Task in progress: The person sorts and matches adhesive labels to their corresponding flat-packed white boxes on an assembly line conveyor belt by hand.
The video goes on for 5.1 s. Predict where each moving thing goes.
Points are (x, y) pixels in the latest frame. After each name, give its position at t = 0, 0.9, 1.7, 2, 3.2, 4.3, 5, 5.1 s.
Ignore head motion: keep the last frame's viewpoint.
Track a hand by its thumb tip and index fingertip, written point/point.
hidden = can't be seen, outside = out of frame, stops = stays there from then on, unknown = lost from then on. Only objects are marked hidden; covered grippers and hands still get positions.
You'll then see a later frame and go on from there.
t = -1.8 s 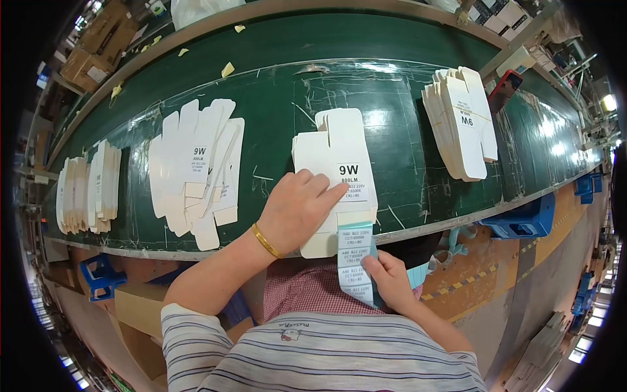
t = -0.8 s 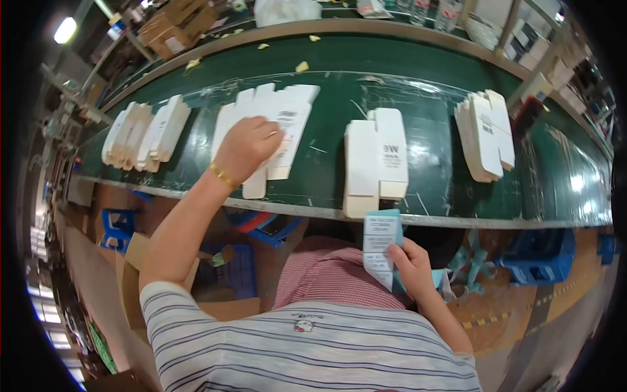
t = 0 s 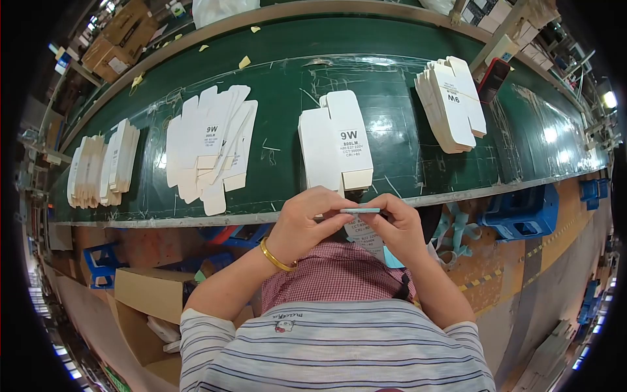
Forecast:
blue-backed strip of adhesive labels: (363, 230) (357, 189) (360, 185) (361, 183) (369, 229) (358, 231) (368, 221) (365, 214)
left hand: (346, 221)/(352, 205) (323, 172)/(339, 154) (324, 166)/(341, 149) (327, 165)/(342, 148) (339, 173)/(356, 161) (339, 222)/(340, 195) (355, 208)/(360, 194) (355, 199)/(359, 185)
right hand: (364, 215)/(364, 211) (358, 168)/(351, 175) (359, 169)/(353, 175) (359, 165)/(353, 176) (380, 245)/(379, 248) (372, 243)/(371, 237) (370, 209)/(371, 209) (366, 203)/(367, 203)

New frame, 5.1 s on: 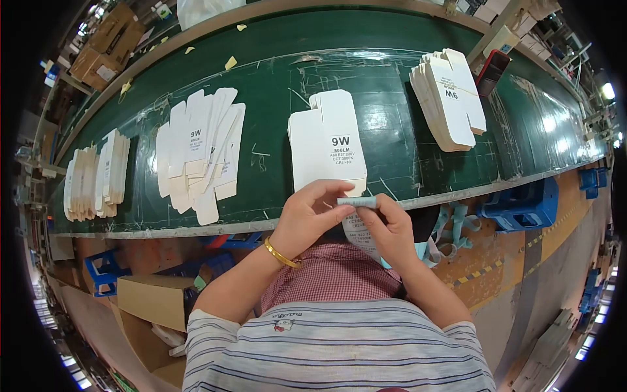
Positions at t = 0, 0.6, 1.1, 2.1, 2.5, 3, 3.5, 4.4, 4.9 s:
blue-backed strip of adhesive labels: (359, 223) (353, 212) (352, 197) (349, 195) (351, 195) (353, 209) (364, 241) (366, 256) (368, 268)
flat white 9W box: (327, 149) (327, 149) (327, 149) (327, 149) (327, 149) (327, 149) (327, 149) (233, 143) (186, 161)
left hand: (348, 209)/(352, 194) (333, 184)/(340, 174) (312, 178)/(324, 162) (314, 174)/(329, 156) (317, 173)/(330, 155) (319, 173)/(337, 154) (319, 177)/(334, 166) (224, 177)/(221, 179) (355, 284)/(369, 250)
right hand: (360, 212)/(362, 211) (356, 208)/(354, 211) (354, 181)/(345, 189) (352, 178)/(342, 187) (352, 180)/(343, 187) (354, 203)/(352, 213) (379, 248)/(373, 250) (369, 261)/(365, 256) (359, 254)/(354, 245)

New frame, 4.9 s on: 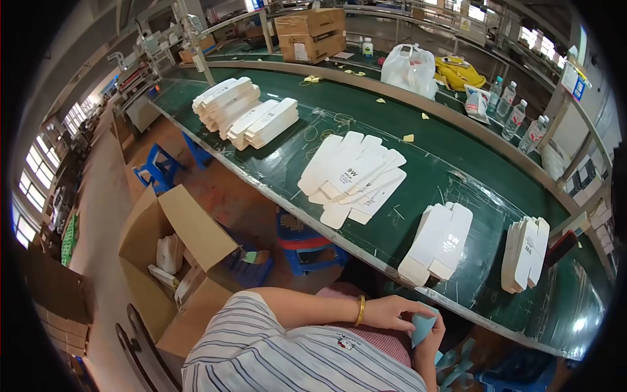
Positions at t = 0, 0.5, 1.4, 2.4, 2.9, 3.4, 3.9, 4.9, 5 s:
blue-backed strip of adhesive labels: (422, 327) (439, 310) (434, 307) (438, 292) (444, 279) (440, 281) (444, 274) stops
left hand: (410, 331)/(436, 311) (427, 277)/(443, 264) (431, 298)/(441, 289) (426, 249)/(437, 237) (426, 247)/(434, 237) (429, 248)/(440, 242) (427, 249)/(445, 245) (435, 249)/(451, 244) (436, 250)/(451, 244)
right hand: (421, 316)/(420, 309) (440, 315)/(441, 309) (440, 299)/(438, 299) (447, 282)/(438, 286) (453, 265)/(442, 267) (448, 270)/(439, 271) (447, 267)/(438, 269) (447, 269)/(437, 272) (443, 276)/(435, 280)

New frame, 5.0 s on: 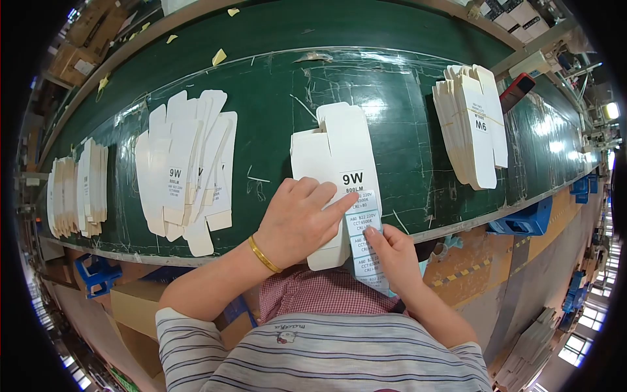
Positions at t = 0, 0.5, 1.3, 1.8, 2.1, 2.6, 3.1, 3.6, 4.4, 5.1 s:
blue-backed strip of adhesive labels: (367, 243) (366, 254) (358, 315) (334, 330) (349, 296) (383, 294) (382, 296) (375, 279) (372, 272) (366, 244)
flat white 9W box: (334, 183) (334, 183) (334, 178) (155, 170) (145, 169) stops
left hand: (335, 217)/(353, 197) (339, 219)/(356, 203) (354, 235)/(356, 230) (190, 233)/(192, 222) (313, 300)/(331, 286) (366, 306)/(389, 281) (368, 296)/(376, 279) (364, 273)/(368, 258) (359, 257)/(365, 246) (322, 226)/(337, 212)
right hand: (369, 232)/(361, 238) (386, 269)/(381, 276) (360, 332)/(375, 287) (356, 348)/(344, 332) (361, 316)/(355, 307) (388, 303)/(387, 292) (384, 294)/(382, 287) (377, 271)/(379, 267) (374, 257)/(382, 260) (371, 218)/(358, 223)

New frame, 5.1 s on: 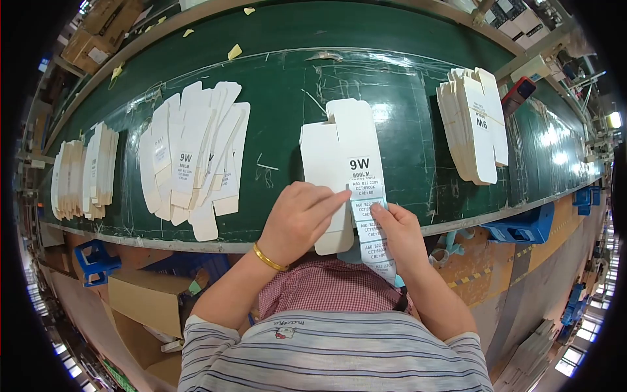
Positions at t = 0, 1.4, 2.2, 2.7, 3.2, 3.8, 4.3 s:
blue-backed strip of adhesive labels: (370, 230) (375, 227) (388, 260) (388, 272) (363, 291) (383, 285) (377, 271)
flat white 9W box: (341, 172) (341, 172) (343, 171) (295, 134) (198, 158) stops
left hand: (328, 211)/(343, 197) (335, 203)/(355, 183) (354, 215)/(365, 197) (278, 210)/(272, 208) (347, 298)/(355, 267) (370, 284)/(379, 263) (366, 263)/(373, 242)
right hand: (375, 207)/(363, 212) (375, 204)/(364, 211) (397, 263)/(392, 269) (393, 270)/(385, 271) (370, 282)/(372, 277) (384, 265)/(392, 264) (379, 257)/(388, 257)

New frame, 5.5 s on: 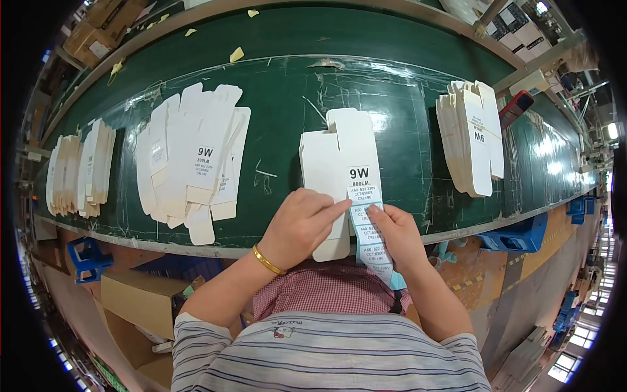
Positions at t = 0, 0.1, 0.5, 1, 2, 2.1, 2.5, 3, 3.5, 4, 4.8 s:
blue-backed strip of adhesive labels: (370, 235) (370, 235) (370, 232) (370, 233) (373, 277) (377, 279) (382, 286) (367, 281) (372, 279) (372, 270) (373, 239)
flat white 9W box: (341, 181) (341, 181) (341, 181) (341, 181) (341, 181) (340, 181) (334, 174) (154, 156) stops
left hand: (327, 220)/(347, 204) (329, 217)/(347, 200) (330, 214)/(349, 196) (333, 213)/(350, 196) (340, 221)/(359, 206) (347, 224)/(363, 209) (347, 226)/(354, 220) (302, 270)/(307, 250) (360, 274)/(364, 261) (364, 254)/(362, 245) (330, 218)/(349, 205)
right hand: (372, 209)/(360, 212) (371, 208)/(361, 212) (371, 208)/(360, 214) (371, 210)/(360, 214) (369, 277)/(362, 268) (373, 277)/(367, 268) (380, 279)/(373, 271) (364, 280)/(360, 272) (371, 270)/(373, 268) (374, 251)/(374, 254) (378, 208)/(366, 223)

